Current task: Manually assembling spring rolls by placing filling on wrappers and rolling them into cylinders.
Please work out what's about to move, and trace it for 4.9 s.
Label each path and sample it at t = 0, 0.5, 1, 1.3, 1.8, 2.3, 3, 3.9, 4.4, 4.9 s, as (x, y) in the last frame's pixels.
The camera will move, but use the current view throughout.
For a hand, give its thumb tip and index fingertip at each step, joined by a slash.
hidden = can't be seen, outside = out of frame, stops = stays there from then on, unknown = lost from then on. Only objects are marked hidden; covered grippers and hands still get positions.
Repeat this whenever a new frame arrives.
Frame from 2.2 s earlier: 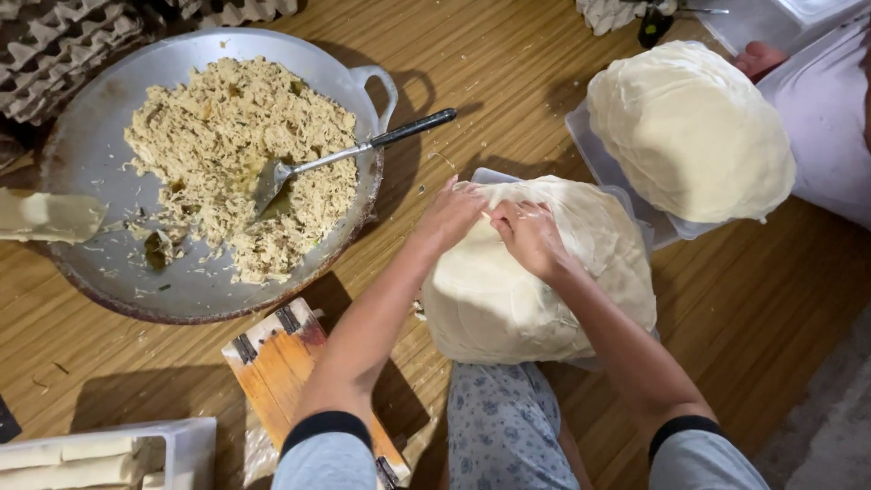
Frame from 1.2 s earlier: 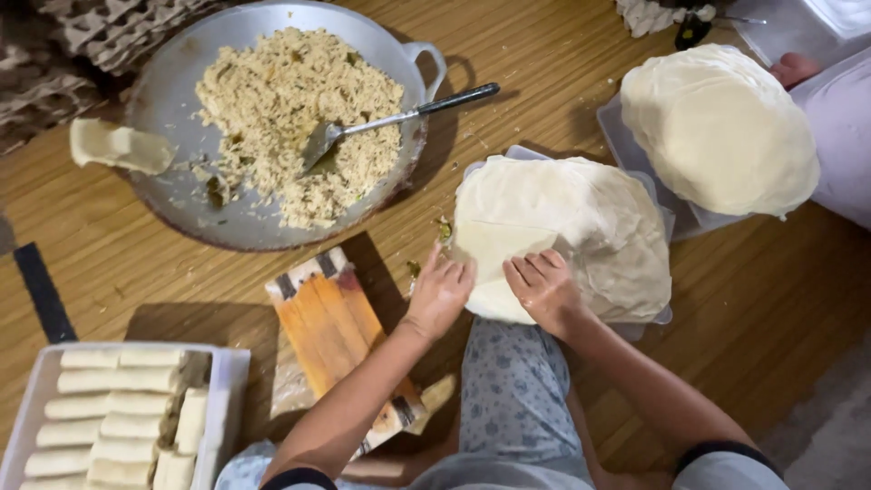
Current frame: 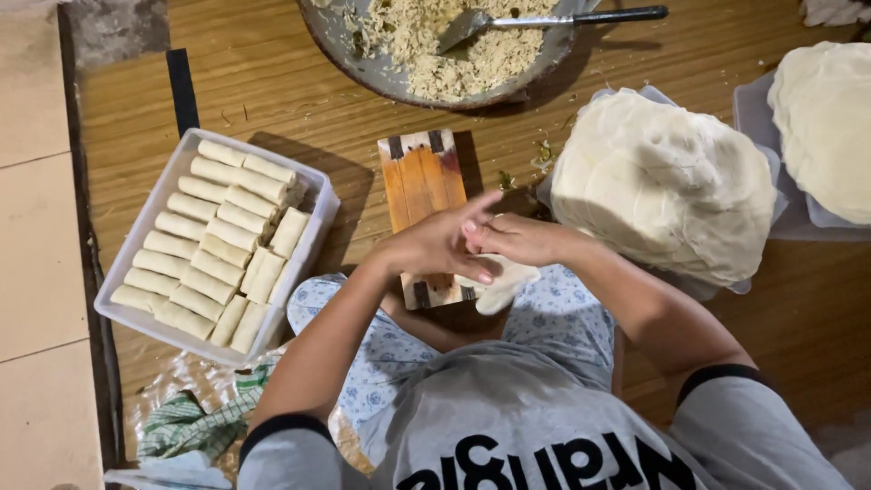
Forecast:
thin round spring roll wrapper: (499, 282) (468, 259) (446, 225) (486, 233) (463, 229) (456, 205) (411, 142) (424, 211) (402, 196) (402, 196)
left hand: (488, 291)/(496, 199) (477, 234)/(479, 235) (405, 222)/(417, 221) (437, 253)/(435, 229) (445, 238)/(446, 224) (415, 214)/(418, 199) (386, 166)/(396, 156) (420, 270)/(402, 229) (398, 250)/(373, 217) (390, 236)/(371, 211)
right hand: (469, 223)/(479, 261) (510, 168)/(482, 192) (529, 162)/(480, 200) (482, 179)/(475, 226) (489, 231)/(481, 210) (495, 203)/(489, 194) (452, 155)/(444, 145) (459, 262)/(450, 235) (485, 62)/(473, 57) (432, 46)/(426, 54)

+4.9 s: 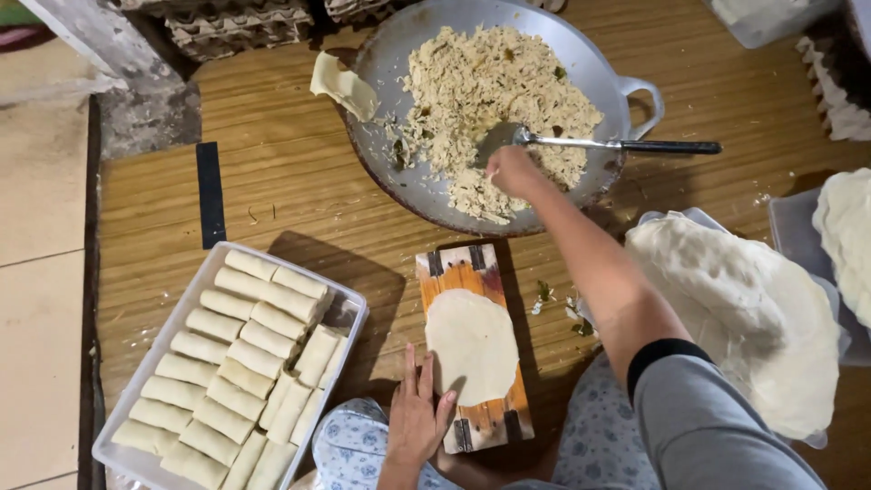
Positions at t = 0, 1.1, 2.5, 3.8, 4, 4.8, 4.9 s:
pinch of shredded filling: (493, 174) (475, 329) (467, 356) (474, 365) stops
left hand: (454, 389)/(428, 352) (450, 385)/(428, 351) (463, 378)/(459, 373) (467, 386)/(463, 358) (464, 383)/(462, 362) (476, 391)/(476, 391) (472, 389)/(473, 387)
right hand: (499, 176)/(491, 183) (479, 337)/(470, 323) (485, 369)/(484, 369) (472, 379)/(466, 352) (474, 379)/(470, 359) (495, 373)/(496, 358) (496, 386)/(494, 370)

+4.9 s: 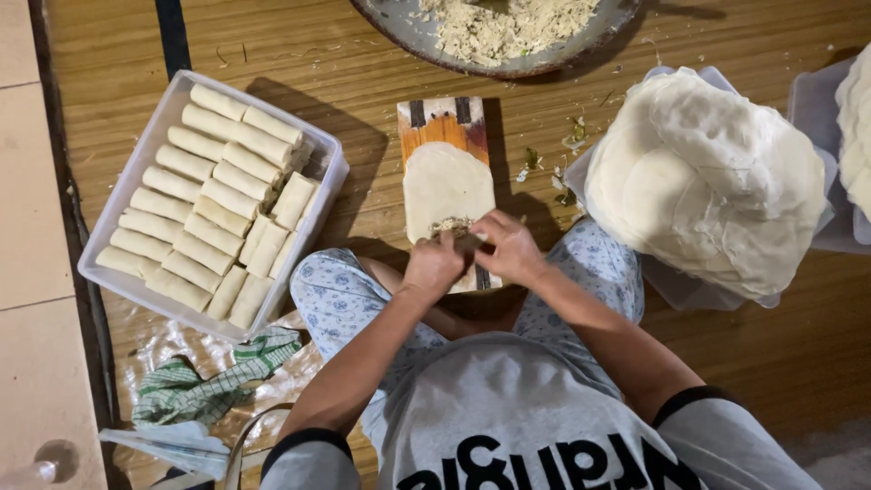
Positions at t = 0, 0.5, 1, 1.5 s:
left hand: (446, 249)/(447, 247) (440, 238)/(442, 239) (447, 236)/(443, 238) (441, 213)/(434, 211)
right hand: (471, 248)/(471, 231) (465, 246)/(470, 236) (465, 235)/(466, 235) (464, 217)/(464, 193)

